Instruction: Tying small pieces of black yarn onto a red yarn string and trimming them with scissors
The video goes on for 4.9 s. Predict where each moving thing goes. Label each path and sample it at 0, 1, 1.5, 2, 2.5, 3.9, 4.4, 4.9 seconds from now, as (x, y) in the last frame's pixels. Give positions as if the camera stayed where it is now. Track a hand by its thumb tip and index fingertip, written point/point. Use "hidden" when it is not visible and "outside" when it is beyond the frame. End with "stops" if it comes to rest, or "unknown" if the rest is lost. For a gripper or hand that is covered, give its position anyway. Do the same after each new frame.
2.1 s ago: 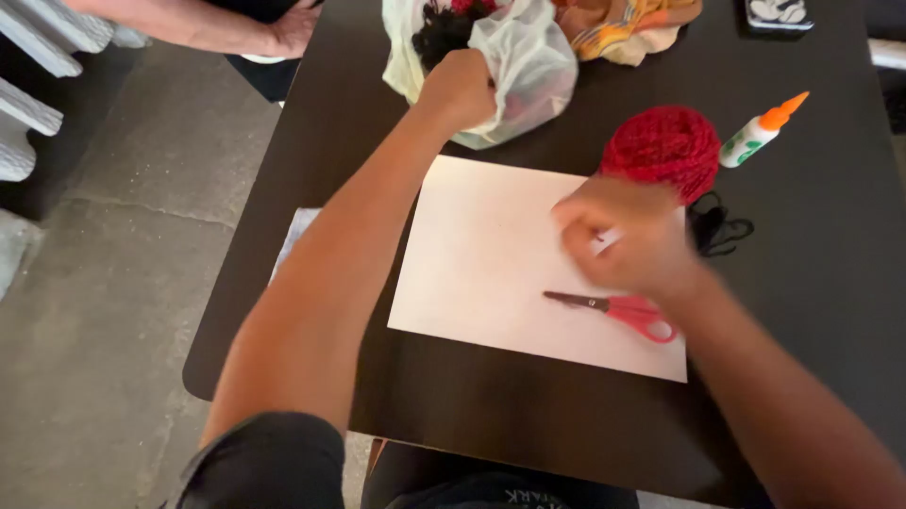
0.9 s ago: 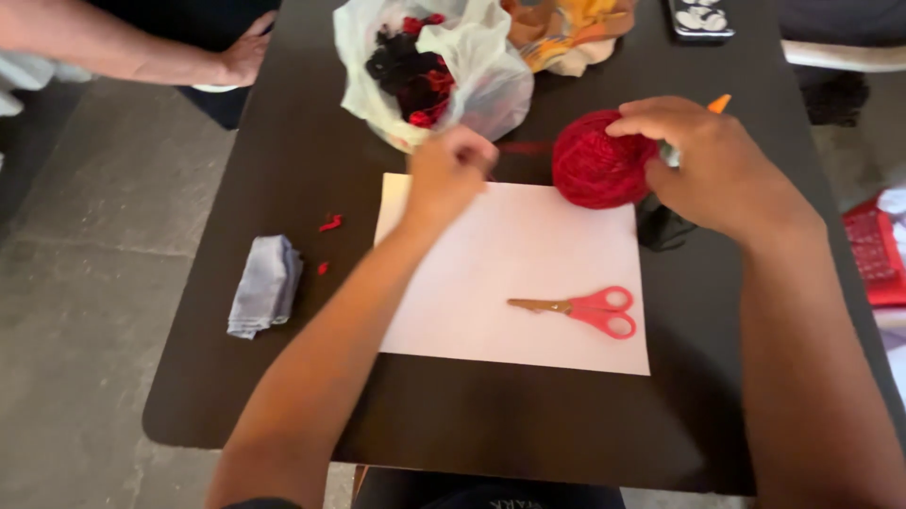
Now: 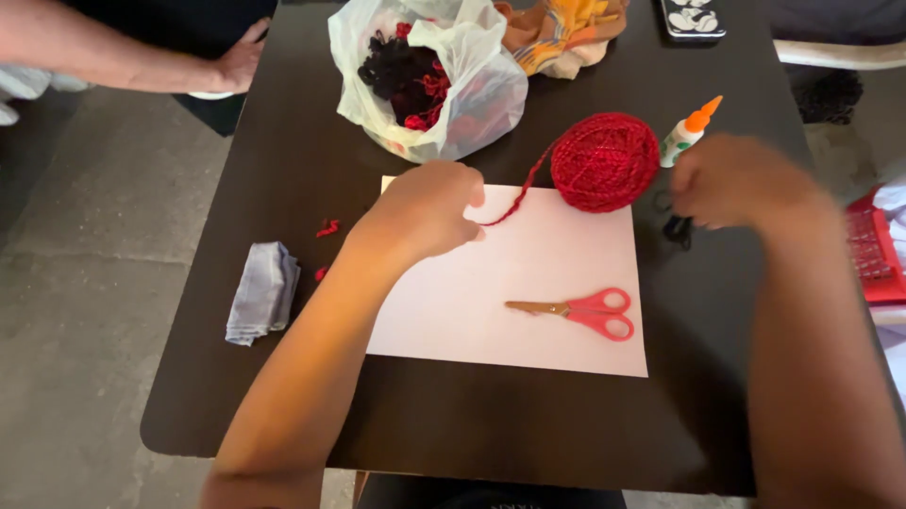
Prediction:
black yarn bundle: (677, 226) (707, 198) (542, 254) (452, 106) (622, 285) (639, 283) (637, 283) (631, 284)
left hand: (477, 236)/(472, 208) (469, 144)/(454, 168) (538, 147)/(524, 166) (262, 75)/(287, 87) (541, 178)/(528, 195) (423, 212)/(439, 224) (445, 190)/(441, 175) (467, 184)/(468, 200)
right hand: (695, 207)/(686, 219) (757, 174)/(752, 187) (572, 211)/(558, 124) (736, 170)/(713, 176) (552, 194)/(545, 189) (582, 178)/(582, 189) (576, 189)/(576, 186) (581, 198)/(574, 186)

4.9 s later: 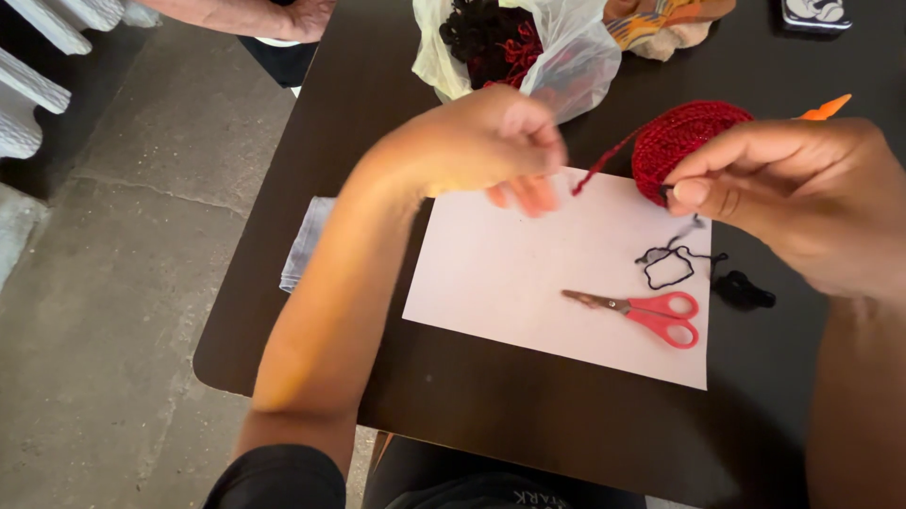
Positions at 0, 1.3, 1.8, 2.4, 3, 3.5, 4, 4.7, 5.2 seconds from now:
black yarn bundle: (740, 290) (740, 290) (742, 289) (741, 290) (723, 287) (735, 290) (739, 289) (740, 290) (723, 282)
left hand: (553, 160)/(550, 178) (647, 166)/(649, 165) (658, 178)/(653, 179) (633, 134)/(645, 142) (645, 142)/(663, 147) (622, 176)/(632, 173) (609, 178)/(614, 181) (627, 219)/(662, 182) (646, 183)/(669, 166)
right hand: (679, 190)/(672, 176) (666, 185)/(669, 154) (685, 181)/(688, 141) (649, 168)/(653, 159) (653, 145)/(654, 147) (645, 170)/(631, 195) (649, 164)/(648, 174) (645, 175)/(641, 182) (674, 132)/(658, 139)

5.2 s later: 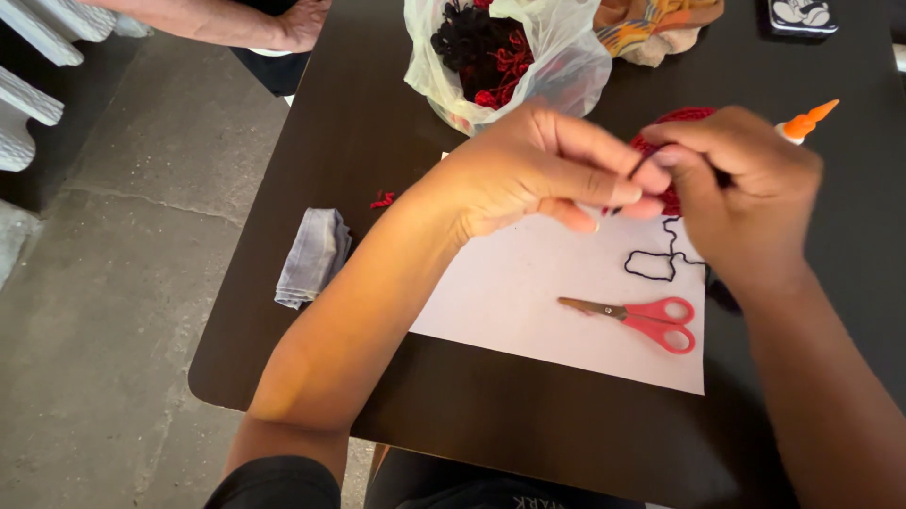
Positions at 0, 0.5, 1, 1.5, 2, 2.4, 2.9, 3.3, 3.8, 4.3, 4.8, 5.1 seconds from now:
black yarn bundle: (715, 287) (581, 151) (733, 293) (617, 140) (728, 294) (645, 135) (592, 121) (638, 196) (596, 94) (667, 265) (574, 230) (612, 308)
left hand: (636, 190)/(658, 173) (588, 111)/(604, 63) (582, 208)/(657, 198) (616, 134)/(654, 60) (562, 177)/(600, 189) (612, 175)/(676, 109) (560, 127)/(617, 113) (590, 215)/(658, 203) (582, 106)/(624, 70) (626, 213)/(614, 227) (626, 143)/(663, 106) (573, 102)/(613, 35)
right hand: (663, 137)/(648, 145) (584, 209)/(606, 223) (665, 147)/(671, 149) (603, 190)/(602, 193) (666, 152)/(660, 157) (638, 175)/(629, 189) (621, 215)/(601, 207) (693, 142)/(652, 144) (584, 208)/(588, 219) (660, 152)/(650, 159) (591, 205)/(580, 207) (611, 189)/(597, 197)

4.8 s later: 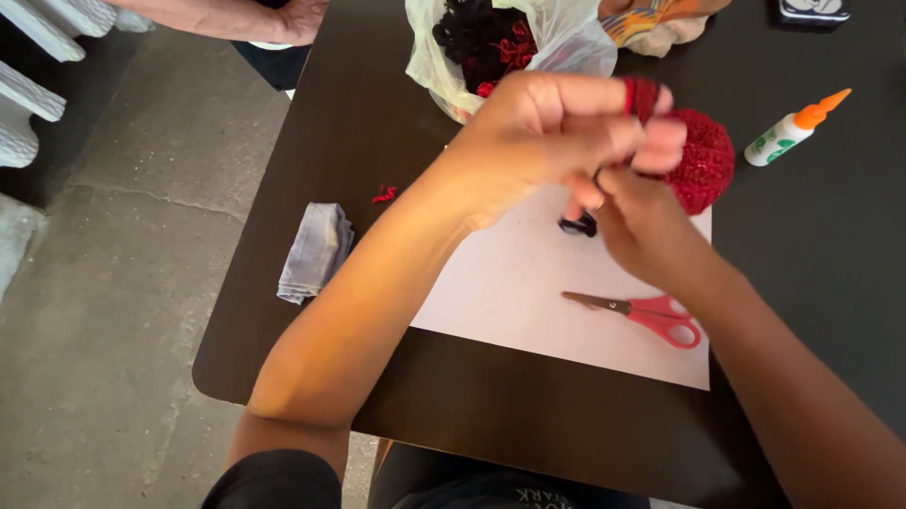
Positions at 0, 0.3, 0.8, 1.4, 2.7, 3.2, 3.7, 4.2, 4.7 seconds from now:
red yarn ball: (694, 161) (694, 161) (694, 161) (694, 161) (788, 70) (694, 137) (687, 127) stops
black yarn bundle: (578, 223) (615, 303) (588, 235) (706, 211) (607, 275) (600, 281) (592, 280) (574, 288) (579, 285)
pink-handled scissors: (638, 310) (638, 310) (638, 310) (638, 310) (638, 310) (638, 310) (638, 310) (627, 321) (578, 344)
left hand: (631, 134)/(670, 95) (577, 92)/(618, 21) (559, 117)/(610, 1) (626, 173)/(611, 197) (466, 182)/(475, 210) (471, 207)/(481, 240) (487, 221)/(503, 241) (475, 233)/(454, 272) (505, 248)/(510, 271)
right hand: (595, 198)/(583, 200) (615, 181)/(601, 189) (624, 213)/(608, 232) (687, 125)/(687, 127) (771, 54)/(783, 58) (669, 133)/(697, 76) (680, 356)/(672, 314) (672, 347)/(676, 328) (606, 384)/(559, 413)

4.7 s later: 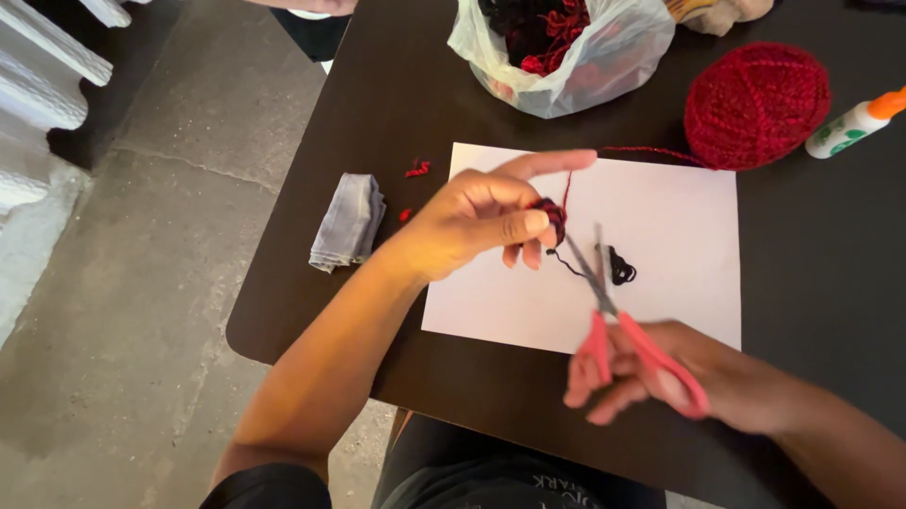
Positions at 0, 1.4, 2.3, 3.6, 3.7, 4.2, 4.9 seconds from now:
black yarn bundle: (619, 266) (623, 263) (619, 259) (566, 249) (567, 250) (576, 256) (549, 201)
pink-handled scissors: (616, 322) (615, 298) (656, 287) (718, 272) stops
left hand: (544, 225)/(547, 249) (571, 264)/(565, 283) (546, 237)/(532, 260) (509, 164)/(525, 184) (519, 169)/(534, 187) (580, 236)/(593, 245) (551, 166)/(561, 191)
right hand: (640, 365)/(586, 394) (658, 355)/(573, 366) (672, 330)/(659, 304) (658, 167)/(668, 175) (685, 170)/(698, 174) (739, 111)/(720, 107) (747, 95)/(734, 101)

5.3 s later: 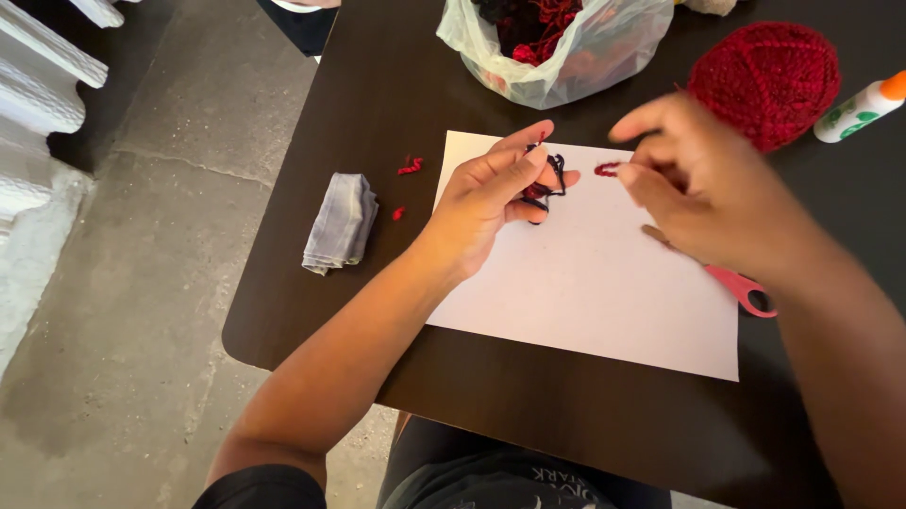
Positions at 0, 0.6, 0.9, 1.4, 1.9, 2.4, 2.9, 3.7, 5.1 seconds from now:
black yarn bundle: (544, 184) (531, 200) (537, 196) (582, 185) (600, 178) (612, 191) (605, 182) (617, 197) (576, 158)
left hand: (541, 154)/(554, 185) (514, 137)/(528, 166) (527, 147)/(543, 175) (592, 147)/(604, 182) (604, 150)/(620, 174) (613, 164)/(624, 193) (596, 159)/(621, 180) (615, 179)/(630, 215) (570, 132)/(586, 143)
right hand: (615, 180)/(618, 152) (599, 177)/(604, 156) (642, 155)/(619, 156) (607, 147)/(602, 147) (609, 140)/(614, 136) (611, 160)/(608, 144) (602, 190)/(595, 189) (600, 181)/(589, 171) (573, 169)/(577, 176)

